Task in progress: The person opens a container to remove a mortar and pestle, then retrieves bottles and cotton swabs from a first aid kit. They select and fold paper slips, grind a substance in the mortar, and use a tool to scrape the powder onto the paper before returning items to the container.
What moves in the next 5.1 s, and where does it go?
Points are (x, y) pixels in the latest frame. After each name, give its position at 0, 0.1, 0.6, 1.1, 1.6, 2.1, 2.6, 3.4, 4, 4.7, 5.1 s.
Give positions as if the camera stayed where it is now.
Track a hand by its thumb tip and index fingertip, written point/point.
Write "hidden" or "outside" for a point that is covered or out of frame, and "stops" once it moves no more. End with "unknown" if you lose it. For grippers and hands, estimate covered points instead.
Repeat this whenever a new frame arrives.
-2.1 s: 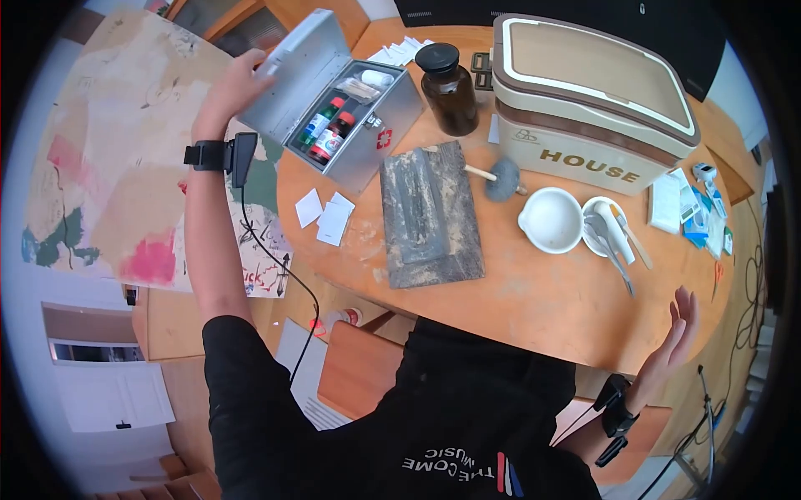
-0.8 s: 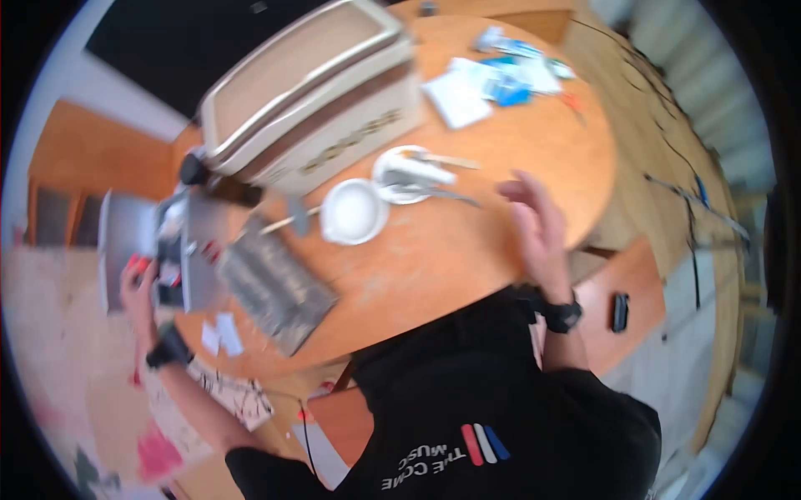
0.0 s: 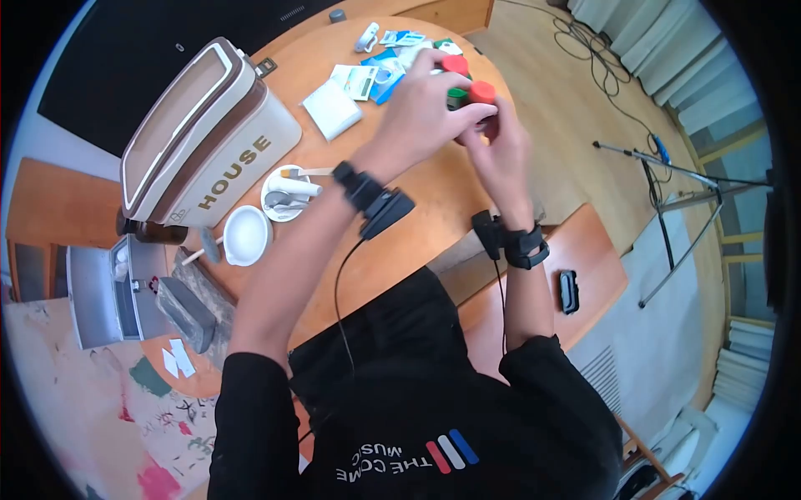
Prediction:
clear packets of cotton swabs: (120, 273) (120, 273) (120, 273) (123, 270) (128, 265) (125, 268) (122, 267) (218, 327) (361, 160) (394, 140) (378, 150)
small white bottle: (123, 255) (123, 255) (123, 255) (123, 255) (129, 256) (126, 258) (123, 255) (202, 309) (342, 127) (378, 118) (355, 127)
left hand: (477, 108)/(465, 83) (484, 101)/(473, 85) (395, 184)/(381, 177) (120, 271)/(121, 252) (125, 282)/(129, 262) (124, 285)/(128, 270) (120, 282)/(126, 267) (222, 340)/(213, 302) (351, 159)/(350, 136) (380, 130)/(373, 116) (291, 164)/(289, 153)
right hand: (462, 121)/(477, 100) (480, 118)/(496, 102) (517, 138)/(537, 121) (387, 197)/(383, 171) (331, 215)/(324, 181) (330, 215)/(325, 176) (330, 211)/(324, 175) (240, 340)/(224, 292) (370, 158)/(373, 142) (411, 147)/(408, 126) (416, 158)/(397, 134)

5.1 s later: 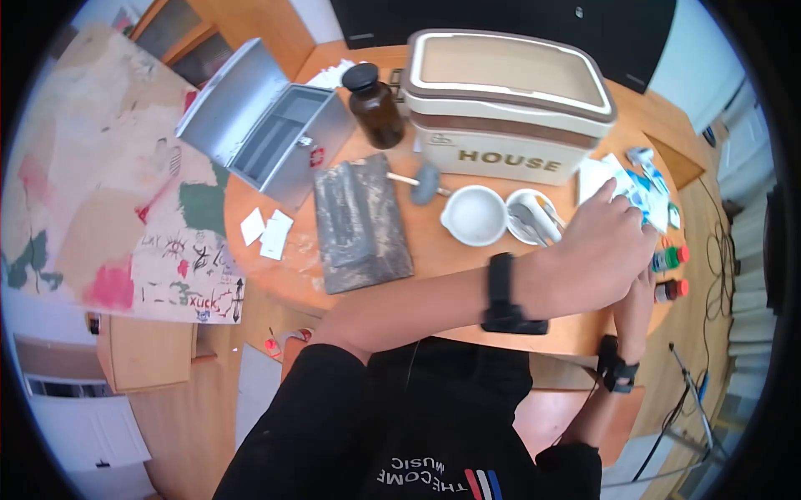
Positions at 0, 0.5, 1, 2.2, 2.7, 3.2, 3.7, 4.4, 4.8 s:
left hand: (628, 250)/(630, 240) (230, 149)/(229, 150) (209, 121)/(205, 122) (206, 107)/(197, 99) (315, 147)/(307, 121) (438, 81)/(439, 71) (445, 81)/(449, 78) (413, 87)/(422, 95) (449, 71)/(445, 67)
right hand: (621, 282)/(627, 256) (618, 257)/(618, 239) (581, 222)/(576, 206) (565, 207)/(562, 192) (596, 171)/(611, 141) (595, 100)/(595, 99) (589, 102)/(594, 103) (608, 97)/(600, 93) (588, 91)/(591, 92)

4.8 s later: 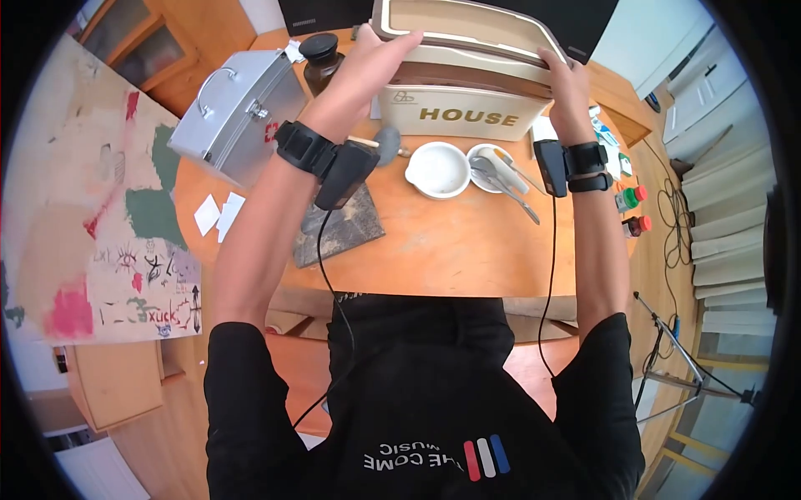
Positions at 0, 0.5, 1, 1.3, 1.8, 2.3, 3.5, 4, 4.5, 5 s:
beige and brown container lid: (471, 35) outside outside outside outside outside outside outside outside outside
left hand: (420, 27)/(410, 28) outside outside outside outside (235, 3)/outside (276, 3)/(301, 3) (277, 3)/(301, 3) (268, 5)/(294, 4) (262, 10)/(290, 9)
right hand: (541, 50)/(541, 53) (568, 5)/(572, 6) (475, 65)/(471, 72) (475, 62)/(472, 72) (460, 74)/(467, 76) (468, 48)/(472, 54) (484, 76)/(483, 66) (509, 69)/(491, 65) (510, 71)/(502, 71) (507, 86)/(504, 90)

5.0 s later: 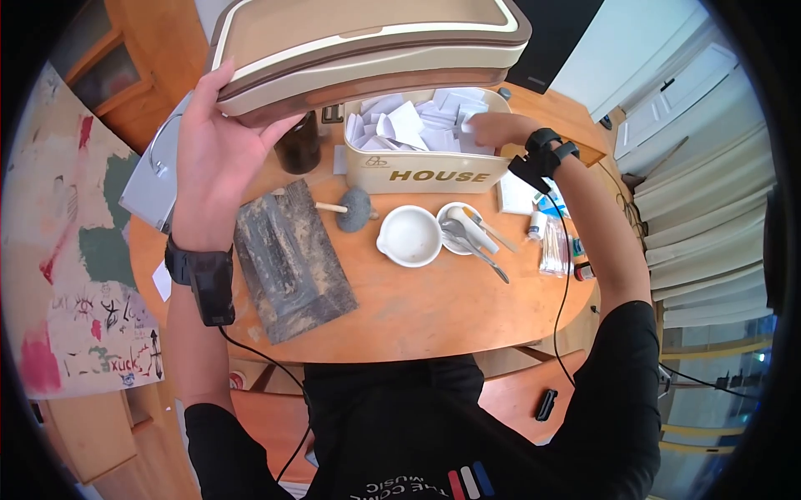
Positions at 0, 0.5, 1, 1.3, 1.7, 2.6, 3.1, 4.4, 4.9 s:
beige and brown container lid: (365, 44) (372, 54) (371, 56) (369, 59) (372, 60) (378, 60) (383, 57) (360, 38) (328, 38)
left hand: (228, 61)/(260, 55) (233, 69)/(264, 64) (235, 73)/(265, 67) (237, 74)/(265, 70) (242, 72)/(271, 68) (243, 75)/(273, 69) (250, 72)/(277, 66) (225, 63)/(259, 58) (204, 81)/(239, 70)
right hand: (478, 138)/(473, 140) (474, 157)/(479, 153) (471, 126)/(472, 127) (480, 121)/(471, 124) (490, 114)/(470, 109) (478, 108)/(472, 102) (465, 145)/(450, 132) (383, 110)/(374, 101) (409, 146)/(399, 143)

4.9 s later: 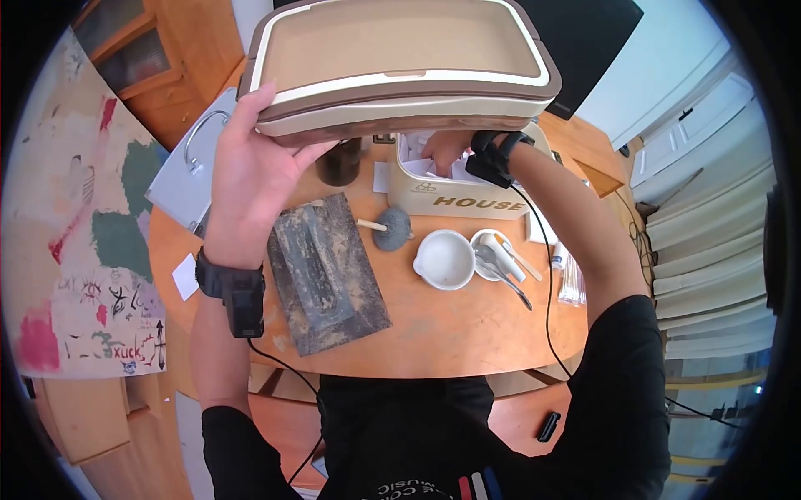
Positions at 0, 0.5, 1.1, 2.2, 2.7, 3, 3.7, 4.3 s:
beige and brown container lid: (400, 60) (397, 69) (403, 78) stops
left hand: (268, 83)/(300, 76) (265, 89)/(295, 82) (274, 92)/(298, 85) (266, 97)/(291, 92) (263, 97)/(289, 92) unknown
right hand: (451, 171)/(438, 166) (446, 163)/(433, 154) (434, 173)/(426, 172) (435, 154)/(415, 117) (435, 165)/(413, 147) (441, 149)/(428, 119) (439, 150)/(428, 115) (497, 96)/(489, 90)

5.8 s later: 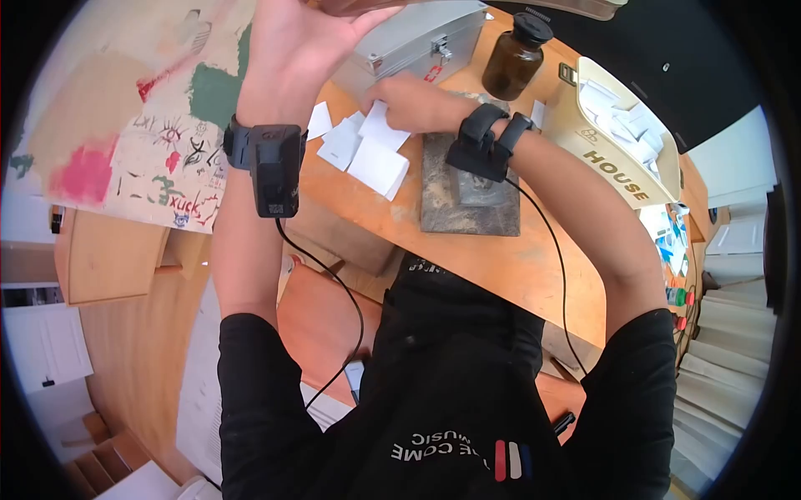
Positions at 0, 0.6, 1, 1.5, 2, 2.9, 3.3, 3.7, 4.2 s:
beige and brown container lid: (376, 5) (426, 3) outside outside (577, 4) (600, 22) (589, 14) (576, 12) (567, 12)
white paper slip: (383, 127) (375, 142) (384, 146) stops
right hand: (395, 113)/(370, 111) (379, 119)/(371, 120) (533, 102)/(535, 102) (581, 107)/(569, 100) (605, 104)/(605, 99) (581, 109)/(568, 103) (566, 123)/(568, 115) (570, 123)/(556, 112) (598, 107)/(588, 94)

